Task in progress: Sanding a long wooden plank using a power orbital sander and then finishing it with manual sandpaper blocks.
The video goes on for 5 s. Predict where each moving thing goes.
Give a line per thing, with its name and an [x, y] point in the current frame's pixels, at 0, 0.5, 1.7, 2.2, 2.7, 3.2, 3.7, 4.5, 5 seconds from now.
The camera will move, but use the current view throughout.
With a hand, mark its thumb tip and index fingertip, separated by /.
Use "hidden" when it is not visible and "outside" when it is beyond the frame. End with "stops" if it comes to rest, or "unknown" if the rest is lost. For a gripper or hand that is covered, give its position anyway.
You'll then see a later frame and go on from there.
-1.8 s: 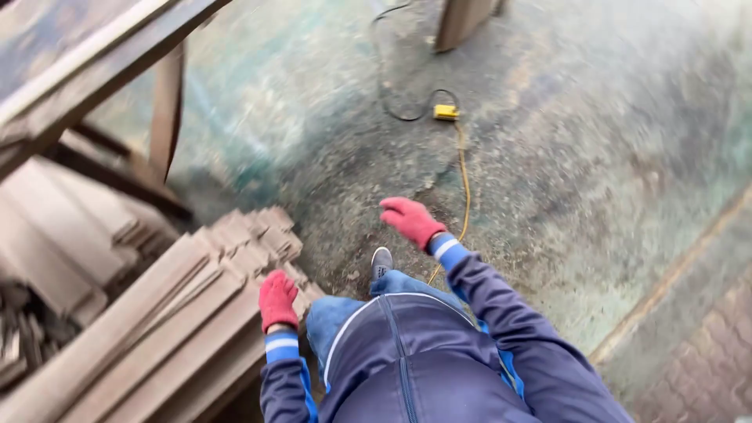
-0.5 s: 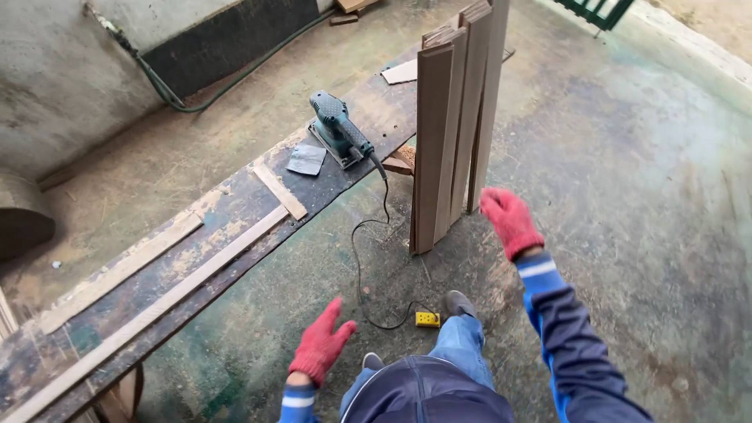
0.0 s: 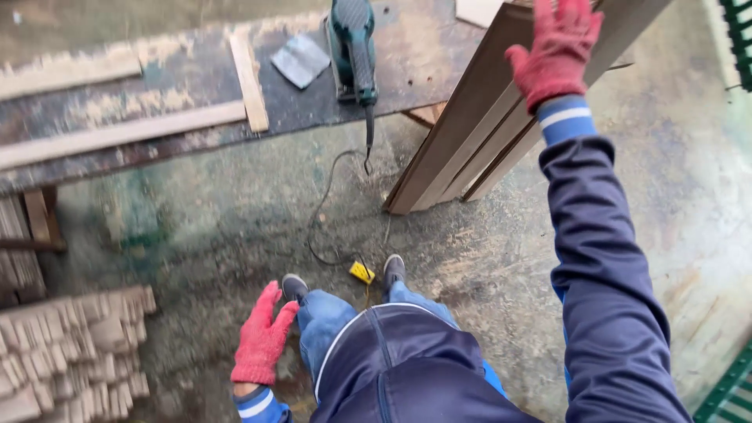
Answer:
long pale wooden plank: [461, 103] [435, 110] hidden [60, 235] [103, 195] [26, 208] [66, 211] [40, 220] [40, 220]
teal orbital power sander: [351, 49] [351, 49] [351, 49] [351, 49] [351, 49] [351, 49] [351, 49] [351, 49] [325, 77]
left hand: [288, 308]/[267, 286] [313, 337]/[292, 318] outside/[158, 390] [37, 250]/[61, 263] [80, 220]/[100, 221] outside [56, 201]/[29, 191] [52, 241]/[17, 251] [96, 198]/[73, 186]
right hand: [511, 54]/outside [491, 34]/[524, 13] unknown

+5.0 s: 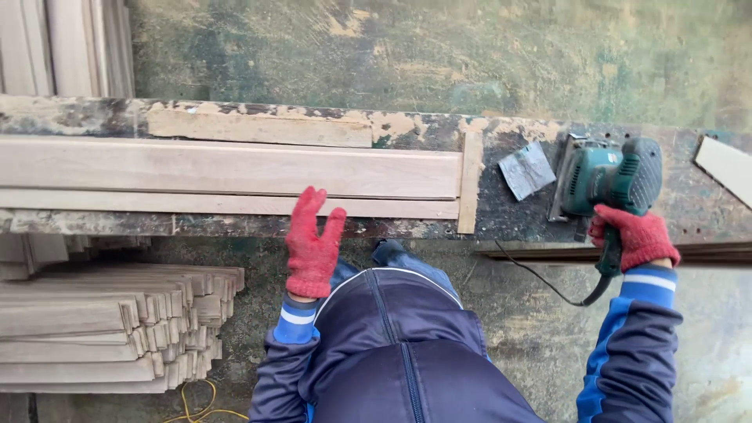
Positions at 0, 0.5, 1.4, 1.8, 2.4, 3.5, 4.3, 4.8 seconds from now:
teal orbital power sander: [611, 179] [591, 215] [279, 180] [280, 176] [249, 175] [101, 162] [69, 174] [118, 184]
left hand: [340, 213]/[320, 192] [309, 245]/[304, 228] [305, 191]/[320, 184] [308, 176]/[325, 166] [280, 177]/[296, 168] [104, 159]/[133, 155] [59, 171]/[105, 167] [109, 193]/[145, 183]
right hand: [602, 215]/[604, 219] [585, 239]/[584, 242] [295, 201]/[306, 194] [298, 203]/[303, 190] [244, 199]/[259, 188] [81, 174]/[108, 168] [52, 198]/[73, 184] [126, 208]/[146, 194]

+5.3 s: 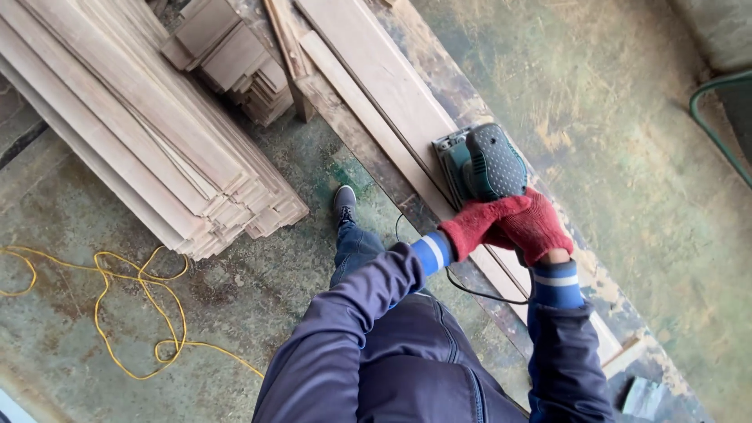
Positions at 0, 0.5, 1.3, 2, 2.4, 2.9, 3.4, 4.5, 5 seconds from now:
teal orbital power sander: [483, 163] [547, 261] [488, 220] [403, 126] [344, 62] [285, 9] [308, 70] [545, 301] [552, 311]
left hand: [526, 201]/[517, 205] [595, 307]/[579, 305] [531, 257]/[519, 260] [442, 150]/[441, 161] [376, 77]/[382, 96] [316, 24]/[334, 51] [350, 95]/[364, 112] [596, 348]/[582, 344] [604, 365]/[589, 362]
right hand: [500, 201]/[505, 201] [567, 302]/[567, 303] [506, 266]/[518, 259] [424, 162]/[437, 167] [369, 93]/[382, 103] [312, 42]/[328, 52] [328, 110]/[348, 103] [568, 339]/[572, 339] [569, 364]/[578, 357]

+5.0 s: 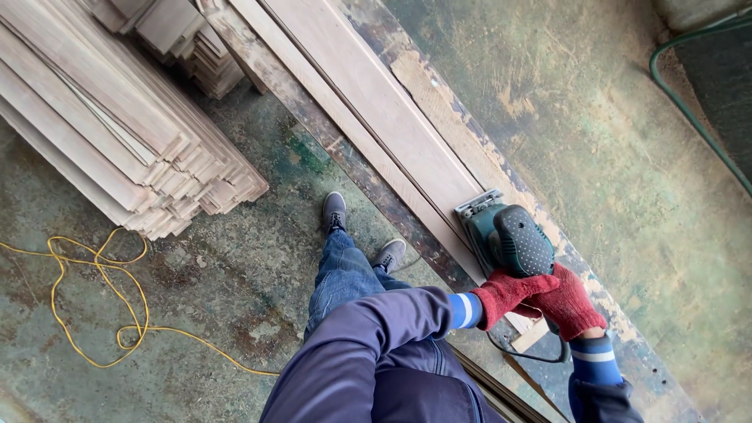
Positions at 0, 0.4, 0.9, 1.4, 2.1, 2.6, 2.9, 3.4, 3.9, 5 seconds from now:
teal orbital power sander: [508, 237] [457, 189] [409, 129] [361, 82] [354, 38] [368, 46] [366, 80] [403, 176] [476, 275] [447, 249]
left hand: [553, 278]/[543, 284] [499, 219]/[490, 230] [448, 156]/[443, 171] [399, 101]/[404, 117] [389, 57]/[394, 73] [402, 64]/[409, 85] [405, 100]/[411, 119] [447, 206]/[447, 209] [520, 321]/[513, 321] [487, 290]/[478, 291]
right hand: [524, 287]/[535, 282] [477, 238]/[491, 232] [424, 171]/[441, 170] [381, 121]/[398, 120] [377, 66]/[388, 77] [390, 75]/[399, 86] [395, 116]/[409, 121] [424, 218]/[440, 211] [480, 325]/[496, 309] [461, 298]/[474, 289]

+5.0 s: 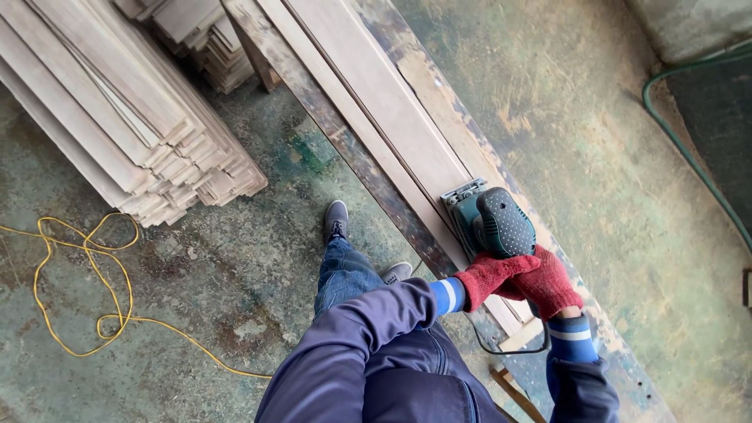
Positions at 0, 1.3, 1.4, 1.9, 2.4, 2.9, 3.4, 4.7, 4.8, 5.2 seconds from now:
teal orbital power sander: [492, 222] outside outside outside [346, 30] [416, 137] [487, 233] [455, 163] [438, 158] [483, 197]
left hand: [535, 255]/[519, 263] outside/[366, 17] outside/[355, 0] outside [384, 55]/[388, 74] [454, 171]/[448, 177] [520, 277]/[510, 280] [466, 206]/[465, 216] [444, 190]/[445, 204] [486, 222]/[484, 237]
right hand: [507, 266]/[517, 260] [352, 7]/[363, 23] outside/[352, 9] outside [358, 49]/[369, 56] [431, 177]/[442, 178] [495, 270]/[501, 270] [479, 199]/[470, 208] [469, 195]/[461, 204] [508, 234]/[496, 235]

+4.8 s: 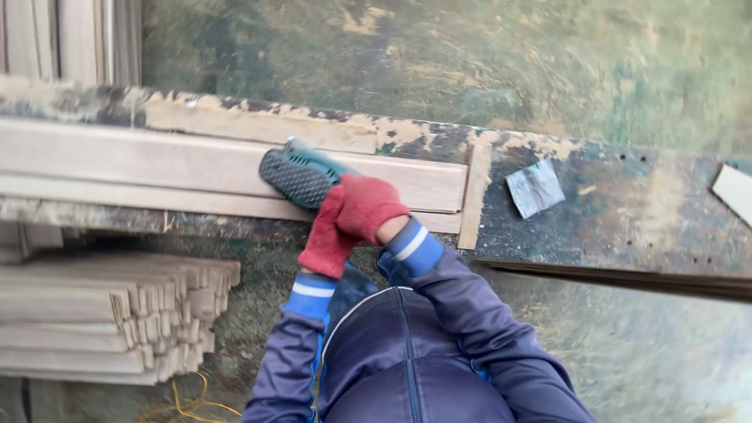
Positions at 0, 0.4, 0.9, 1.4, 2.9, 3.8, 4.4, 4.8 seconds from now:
teal orbital power sander: [303, 176] [362, 171] [461, 154] [427, 164] [281, 182] [433, 169] [456, 182] [401, 198]
left hand: [339, 187]/[358, 188] [387, 183]/[407, 186] [521, 173]/[500, 173] [483, 174]/[473, 182] [300, 198]/[322, 197] [494, 192]/[468, 187] [504, 214]/[506, 214] [452, 236]/[460, 223]
right hand: [339, 191]/[351, 193] [395, 191]/[398, 190] [494, 182]/[491, 182] [466, 190]/[469, 189] [318, 194]/[332, 192] [468, 198]/[467, 195] [498, 210]/[493, 214] [439, 224]/[447, 222]

